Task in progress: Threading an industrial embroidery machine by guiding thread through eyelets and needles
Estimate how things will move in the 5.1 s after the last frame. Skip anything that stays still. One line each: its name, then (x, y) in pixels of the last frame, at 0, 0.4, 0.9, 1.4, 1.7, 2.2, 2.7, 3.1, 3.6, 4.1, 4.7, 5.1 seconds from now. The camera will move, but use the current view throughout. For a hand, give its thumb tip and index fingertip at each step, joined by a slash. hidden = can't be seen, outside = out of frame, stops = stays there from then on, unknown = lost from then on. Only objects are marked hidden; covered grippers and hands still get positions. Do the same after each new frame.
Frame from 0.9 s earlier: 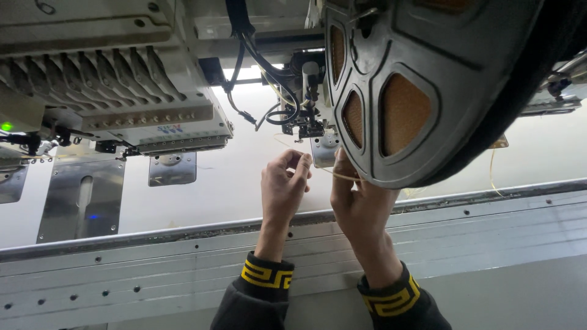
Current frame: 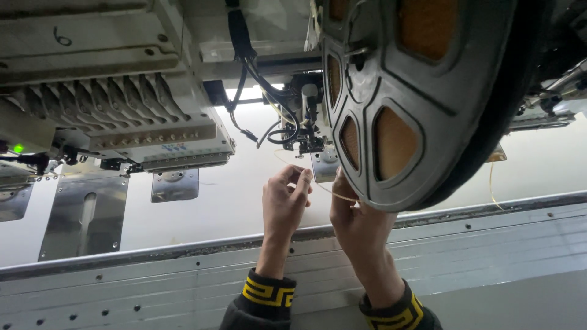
left hand: (309, 171)/(313, 177) (311, 171)/(314, 181) (311, 169)/(315, 180) (311, 168)/(314, 180) (311, 170)/(314, 180) (309, 169)/(314, 175) (309, 170)/(313, 176) (308, 169)/(313, 175) (308, 170)/(313, 175) (309, 168)/(313, 172) (313, 182)/(323, 154) (314, 190)/(326, 152)
right hand: (345, 170)/(344, 189) (323, 185)/(324, 163) (392, 200)/(374, 200) (341, 178)/(348, 201) (333, 174)/(345, 210) (338, 167)/(343, 196) (339, 171)/(345, 186) (343, 170)/(345, 182) (344, 168)/(340, 185) (325, 173)/(316, 155) (323, 161)/(318, 158) (327, 146)/(325, 155)

